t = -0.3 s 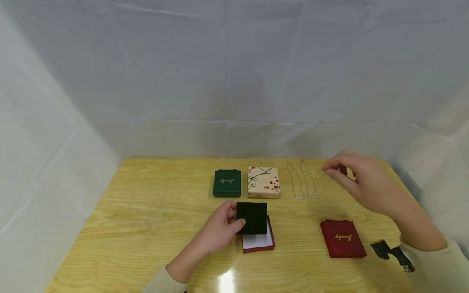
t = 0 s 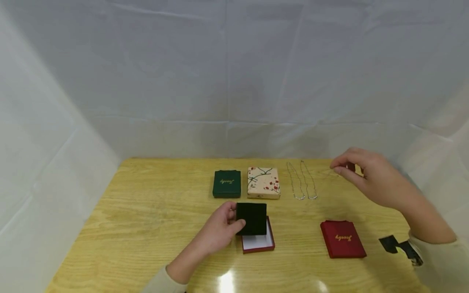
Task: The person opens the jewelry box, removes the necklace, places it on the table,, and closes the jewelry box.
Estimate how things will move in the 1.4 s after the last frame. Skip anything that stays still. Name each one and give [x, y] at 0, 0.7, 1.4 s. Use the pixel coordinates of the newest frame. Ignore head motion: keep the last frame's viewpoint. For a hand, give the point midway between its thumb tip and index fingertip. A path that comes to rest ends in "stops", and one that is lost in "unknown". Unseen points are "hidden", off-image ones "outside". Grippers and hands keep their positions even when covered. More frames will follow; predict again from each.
thin silver necklace: [331, 187] [340, 176] [331, 151]
right hand: [324, 171] [334, 156] [328, 131]

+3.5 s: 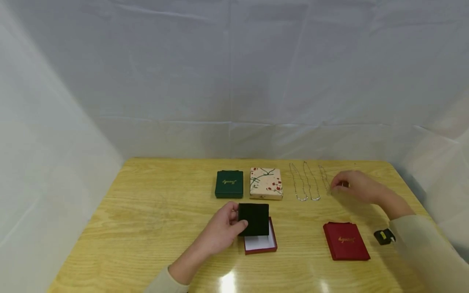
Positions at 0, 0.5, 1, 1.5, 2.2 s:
right hand: [323, 188] [320, 195] [321, 197] [320, 195] [299, 193]

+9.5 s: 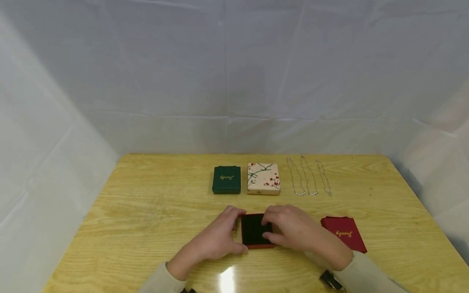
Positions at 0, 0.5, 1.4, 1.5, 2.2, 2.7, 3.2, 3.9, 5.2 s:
red jewelry box base: [257, 231] [257, 231] [257, 232] [257, 232] [258, 232] [258, 231] [257, 231] [258, 232] [248, 243]
red jewelry box lid with gold lettering: [345, 233] [345, 233] [345, 233] [345, 233] [342, 234] [341, 234] [332, 228] [309, 222] [261, 227]
right hand: [256, 229] [270, 220] [309, 224] [312, 225] [328, 234] [328, 234] [319, 227] [298, 221] [255, 224]

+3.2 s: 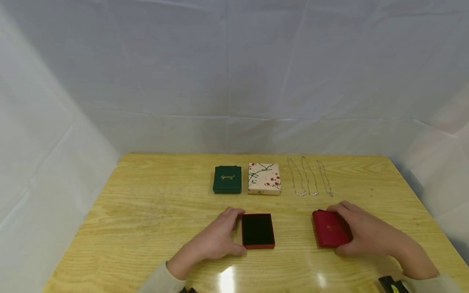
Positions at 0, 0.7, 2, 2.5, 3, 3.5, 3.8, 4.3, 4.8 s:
red jewelry box base: [258, 231] [259, 232] [248, 242] [253, 246] [253, 247] hidden hidden hidden hidden
red jewelry box lid with gold lettering: [333, 229] [311, 222] [262, 227] [258, 227] stops
right hand: [319, 227] [298, 221] [255, 224] [251, 225] stops

